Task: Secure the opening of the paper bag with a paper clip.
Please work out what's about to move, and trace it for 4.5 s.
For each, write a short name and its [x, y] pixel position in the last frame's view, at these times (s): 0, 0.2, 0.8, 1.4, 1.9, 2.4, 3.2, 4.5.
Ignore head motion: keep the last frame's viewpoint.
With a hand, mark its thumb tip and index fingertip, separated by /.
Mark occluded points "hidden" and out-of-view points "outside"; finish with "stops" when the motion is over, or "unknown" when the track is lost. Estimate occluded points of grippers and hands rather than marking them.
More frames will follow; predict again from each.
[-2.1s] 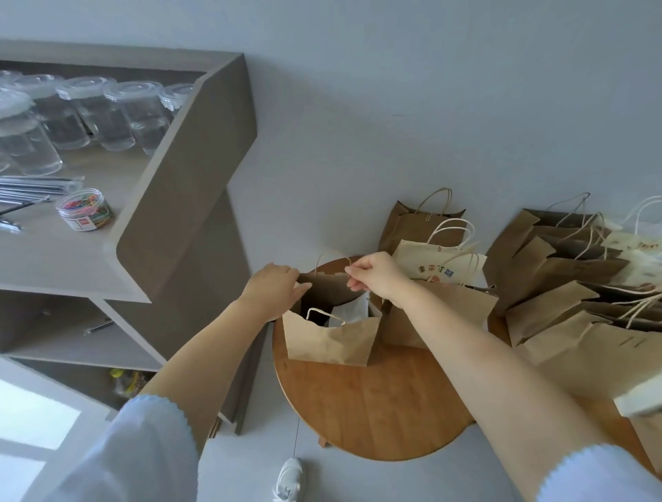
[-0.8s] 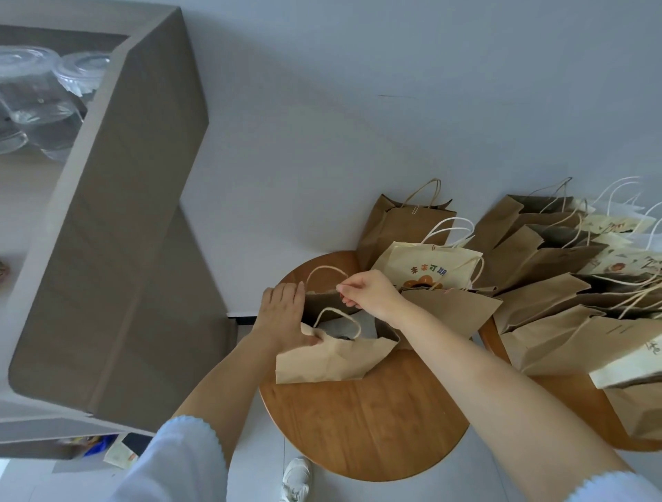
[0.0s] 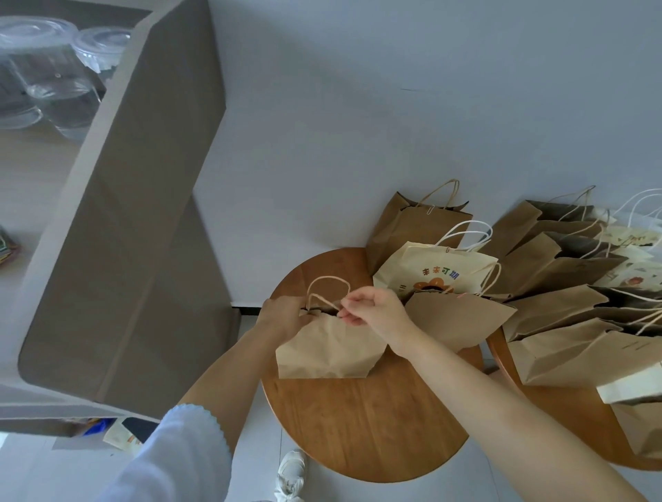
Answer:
paper clip: hidden [351, 301] [343, 306] [337, 309] [335, 313] [337, 313] [334, 313] [459, 352]
left hand: [314, 309]/[308, 309] [316, 305]/[306, 308] [315, 315]/[305, 321] [320, 304]/[316, 310] [322, 304]/[316, 308] [324, 303]/[313, 309] [323, 300]/[310, 309] [317, 339]/[310, 348]
right hand: [341, 303]/[337, 305] [351, 298]/[346, 300] [336, 287]/[329, 290] [343, 300]/[338, 302] [344, 304]/[337, 310] [344, 305]/[336, 313] [352, 321]/[339, 299] [394, 346]/[400, 345]

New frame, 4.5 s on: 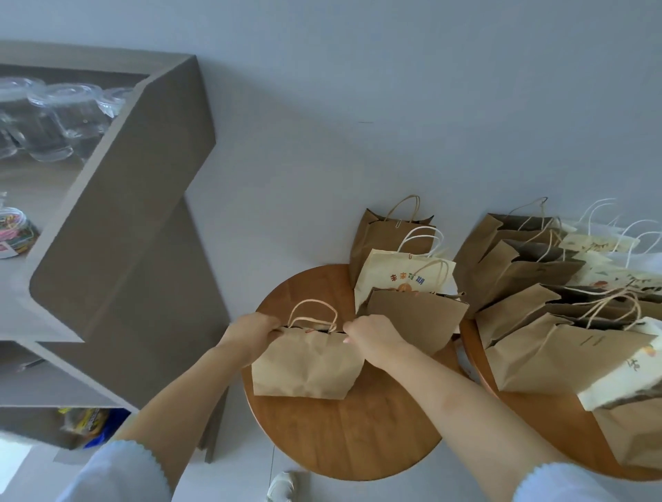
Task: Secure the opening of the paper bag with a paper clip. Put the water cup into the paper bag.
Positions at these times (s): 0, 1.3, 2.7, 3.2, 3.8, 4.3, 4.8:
brown paper bag: [307, 361] [416, 373] [396, 383] stops
left hand: [278, 324]/[273, 334] [399, 338]/[395, 343] [337, 330]/[303, 291] outside outside outside outside
right hand: [347, 332]/[354, 333] [463, 339]/[469, 343] [355, 325]/[351, 276] outside outside outside outside

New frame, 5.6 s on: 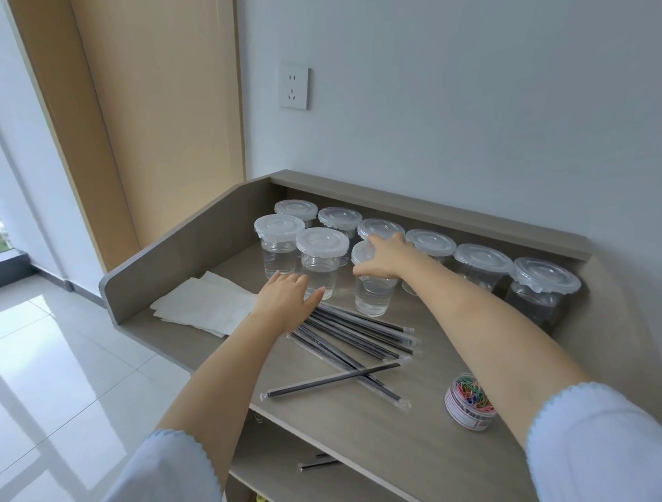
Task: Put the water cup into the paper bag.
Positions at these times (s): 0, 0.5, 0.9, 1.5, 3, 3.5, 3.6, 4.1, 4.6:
lidded plastic water cup: [374, 281] [488, 278] outside hidden hidden hidden hidden hidden hidden
left hand: [321, 287]/[303, 290] [430, 300]/[402, 302] outside unknown
right hand: [357, 271]/[368, 234] [468, 261]/[490, 222] outside unknown

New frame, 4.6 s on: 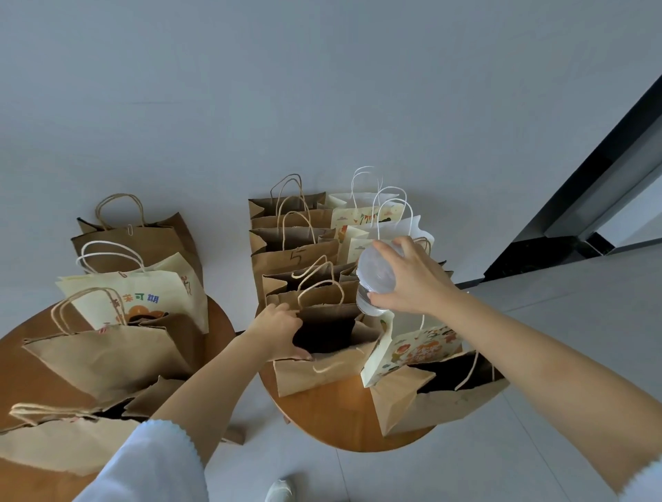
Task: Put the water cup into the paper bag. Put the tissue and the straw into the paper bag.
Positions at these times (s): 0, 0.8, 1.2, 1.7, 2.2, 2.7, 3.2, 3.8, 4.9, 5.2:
lidded plastic water cup: [376, 276] [316, 336] [325, 347] [326, 360] [327, 363] [331, 356] hidden hidden hidden hidden
brown paper bag marked 11: [321, 355] [323, 363] [327, 364] [329, 370] [330, 373] [324, 362] [324, 362] hidden hidden hidden
left hand: [313, 348]/[303, 324] [308, 375]/[294, 313] [308, 370]/[294, 309] [308, 363]/[295, 306] [307, 357]/[296, 311] [265, 325]/[255, 294] outside unknown
right hand: [367, 294]/[372, 236] [324, 357]/[289, 316] [337, 364]/[302, 330] [339, 365]/[309, 342] [339, 366]/[312, 339] [306, 332]/[314, 322] outside unknown

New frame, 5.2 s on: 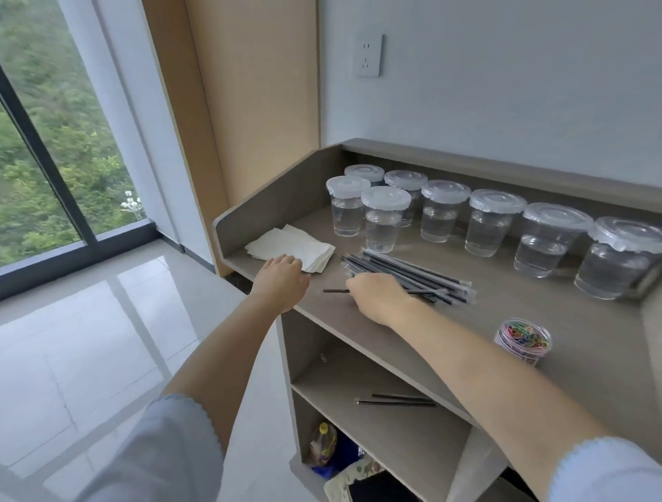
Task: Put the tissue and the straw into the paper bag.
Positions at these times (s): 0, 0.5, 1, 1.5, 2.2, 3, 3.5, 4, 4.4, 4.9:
white tissue: [292, 245] [288, 242] [288, 243] [304, 242] [340, 212] [428, 251] outside hidden hidden hidden
wrapped black straw: [378, 291] [381, 272] [380, 271] [379, 244] [351, 210] [434, 237] outside hidden hidden hidden
left hand: [306, 269]/[296, 271] [310, 258]/[302, 262] [293, 262]/[298, 266] [295, 224]/[299, 229] [318, 198]/[327, 189] [431, 245]/[433, 227] [643, 223]/[634, 207] unknown
right hand: [365, 285]/[355, 288] [360, 261]/[360, 266] [354, 261]/[359, 264] [361, 233]/[360, 237] [365, 176]/[361, 176] [444, 208]/[446, 206] outside unknown

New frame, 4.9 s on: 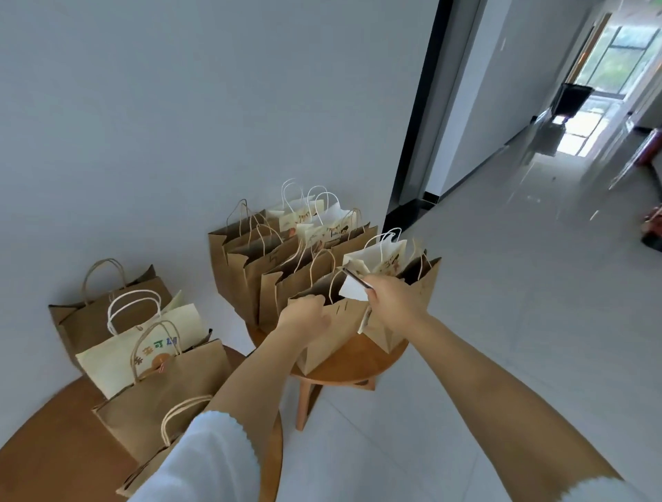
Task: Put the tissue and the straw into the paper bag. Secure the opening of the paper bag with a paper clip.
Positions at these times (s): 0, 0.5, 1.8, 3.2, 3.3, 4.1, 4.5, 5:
brown paper bag marked 11: [331, 326] [333, 323] [328, 318] [380, 334] hidden hidden hidden hidden
white tissue: [354, 288] [342, 241] [322, 285] hidden hidden hidden hidden hidden
wrapped black straw: [362, 283] [353, 236] [321, 280] hidden hidden hidden hidden hidden
left hand: [326, 309]/[324, 308] [314, 297]/[314, 292] [330, 305]/[303, 290] [172, 431]/[111, 465] outside unknown
right hand: [370, 286]/[363, 289] [356, 238]/[348, 234] [334, 285]/[319, 277] [194, 405]/[142, 387] outside unknown

